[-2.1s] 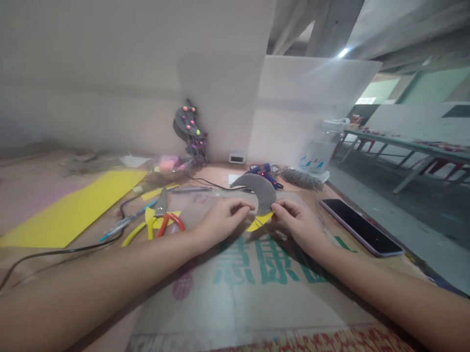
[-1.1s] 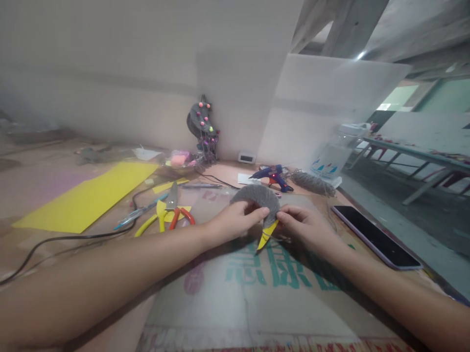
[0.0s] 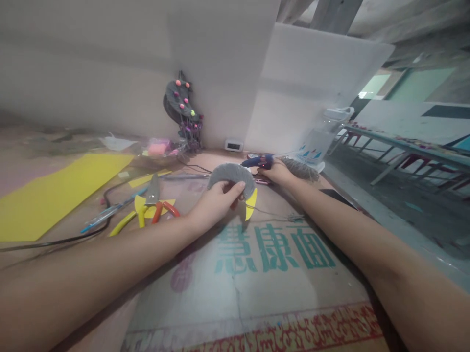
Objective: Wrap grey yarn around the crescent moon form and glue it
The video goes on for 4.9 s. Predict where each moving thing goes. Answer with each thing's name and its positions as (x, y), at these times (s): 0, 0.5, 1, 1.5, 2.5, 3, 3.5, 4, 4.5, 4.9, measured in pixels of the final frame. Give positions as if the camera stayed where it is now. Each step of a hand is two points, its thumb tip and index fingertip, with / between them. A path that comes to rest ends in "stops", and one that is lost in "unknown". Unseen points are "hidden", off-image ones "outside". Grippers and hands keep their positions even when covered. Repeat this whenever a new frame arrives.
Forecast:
blue hot glue gun: (261, 162) (292, 166) (295, 205) (290, 208) (288, 210) (289, 210) (290, 207) (290, 207) (291, 204) (294, 202)
right hand: (258, 170)/(259, 167) (282, 175)/(277, 176) (280, 212)/(277, 213) (274, 216)/(275, 215) (272, 217)/(279, 219) (272, 216)/(279, 219) (277, 212)/(281, 216) (275, 214)/(279, 218) (278, 209)/(281, 213) (279, 207)/(281, 211)

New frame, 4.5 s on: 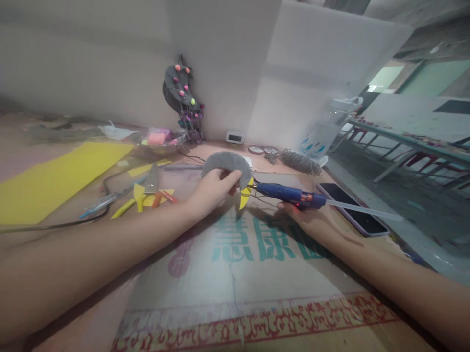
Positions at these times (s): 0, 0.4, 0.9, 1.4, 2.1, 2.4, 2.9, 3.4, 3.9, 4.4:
yellow crescent moon form wrapped in grey yarn: (237, 163) (238, 164) (239, 165) (239, 165) (240, 165) (244, 172) (240, 174) (244, 171) (238, 166) (244, 174)
blue hot glue gun: (292, 195) (294, 192) (296, 191) (296, 190) (301, 178) (293, 156) (260, 153) (265, 154) stops
strand of grey yarn: (264, 201) (264, 201) (264, 201) (264, 201) (264, 201) (264, 201) (264, 201) (257, 199) (251, 197) (257, 193)
left hand: (241, 171)/(236, 187) (241, 171)/(235, 188) (241, 173)/(236, 188) (241, 173)/(235, 189) (242, 173)/(236, 189) (248, 180)/(239, 195) (243, 180)/(236, 194) (247, 180)/(244, 192) (242, 174)/(235, 190) (248, 184)/(238, 200)
right hand: (278, 200)/(281, 204) (279, 198)/(281, 202) (281, 195)/(286, 200) (282, 194)/(289, 198) (289, 184)/(291, 197) (282, 164)/(283, 164) (258, 159)/(261, 159) (269, 170)/(264, 164) (257, 198)/(257, 202) (259, 194)/(257, 197)

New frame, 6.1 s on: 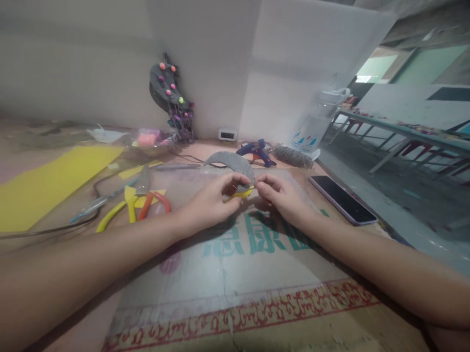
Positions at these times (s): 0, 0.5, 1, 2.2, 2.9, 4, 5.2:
yellow crescent moon form wrapped in grey yarn: (240, 165) (241, 166) (245, 167) (245, 169) (243, 174) (245, 170) (245, 170)
strand of grey yarn: (254, 186) (253, 185) (255, 188) (240, 184) (246, 190) (232, 179) (223, 178)
left hand: (240, 199)/(250, 185) (239, 198)/(249, 185) (242, 199)/(248, 179) (240, 182)/(238, 190) (241, 192)/(237, 205) (235, 179)/(238, 182) (231, 178)/(233, 190)

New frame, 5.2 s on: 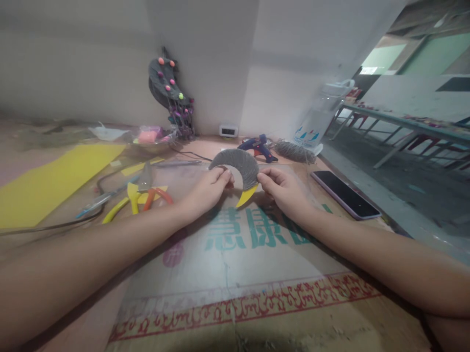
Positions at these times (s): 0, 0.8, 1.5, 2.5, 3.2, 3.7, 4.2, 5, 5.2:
yellow crescent moon form wrapped in grey yarn: (246, 165) (242, 170) (240, 167) (236, 163) (240, 166) stops
strand of grey yarn: (224, 174) (251, 182) (252, 179) (249, 185) (250, 189) (255, 184) stops
left hand: (232, 173)/(234, 185) (245, 181)/(236, 194) (243, 179)/(232, 192) (239, 175)/(230, 188) (244, 180)/(234, 192) (242, 178)/(232, 191) (241, 176)/(231, 190) (244, 178)/(231, 193) (244, 178)/(230, 195)
right hand: (257, 175)/(255, 180) (253, 178)/(253, 184) (253, 179)/(255, 182) (249, 186)/(246, 176) (248, 190)/(249, 188) (256, 179)/(247, 182) (253, 178)/(251, 174) (251, 181)/(252, 187) (252, 179)/(253, 187)

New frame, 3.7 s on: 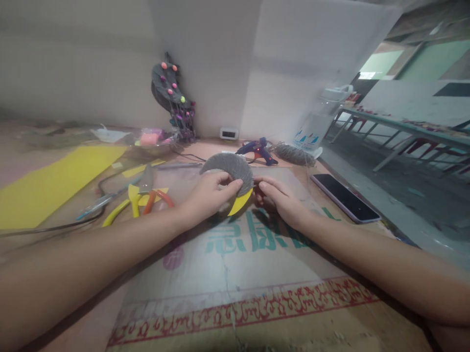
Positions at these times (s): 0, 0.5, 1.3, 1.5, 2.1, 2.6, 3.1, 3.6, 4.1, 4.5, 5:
pink utility knife: (250, 179) (250, 179) (250, 179) (250, 179) (250, 179) (250, 179) (250, 179) (250, 179) (250, 179) (261, 180) (277, 151)
strand of grey yarn: (256, 187) (254, 183) (253, 186) (254, 185) (251, 190) (250, 192) (254, 188) (253, 184) (254, 196) stops
right hand: (256, 182)/(248, 185) (254, 182)/(252, 177) (252, 184)/(252, 190) (253, 182)/(254, 190) (250, 189)/(252, 195) (249, 192)/(250, 198) (260, 176)/(253, 174) (262, 175)/(260, 185) (260, 179)/(256, 179) (256, 185)/(255, 181) (284, 157)/(273, 146)

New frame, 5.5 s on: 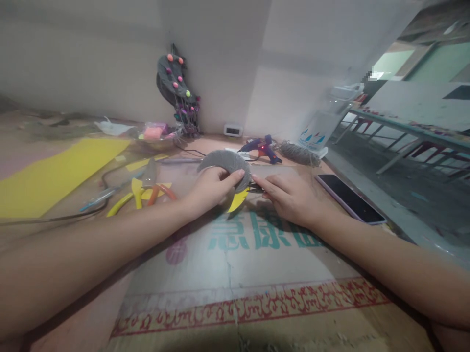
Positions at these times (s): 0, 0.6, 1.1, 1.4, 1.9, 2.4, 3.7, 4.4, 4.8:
yellow crescent moon form wrapped in grey yarn: (236, 164) (237, 164) (238, 164) (238, 164) (239, 165) (239, 165) (241, 173) stops
pink utility knife: (256, 187) (256, 186) (257, 186) (257, 186) (258, 187) (258, 188) (269, 177) stops
left hand: (245, 171)/(231, 190) (244, 170)/(233, 189) (245, 172)/(232, 190) (245, 173)/(232, 190) (246, 173)/(232, 192) (247, 173)/(233, 192) (251, 181)/(234, 197) (249, 182)/(230, 200) (248, 183)/(230, 200)
right hand: (265, 195)/(248, 180) (264, 192)/(249, 177) (263, 192)/(253, 183) (265, 190)/(253, 184) (265, 189)/(254, 184) (263, 191)/(253, 184) (328, 195)/(339, 182) (326, 184)/(327, 177) (347, 193)/(340, 197)

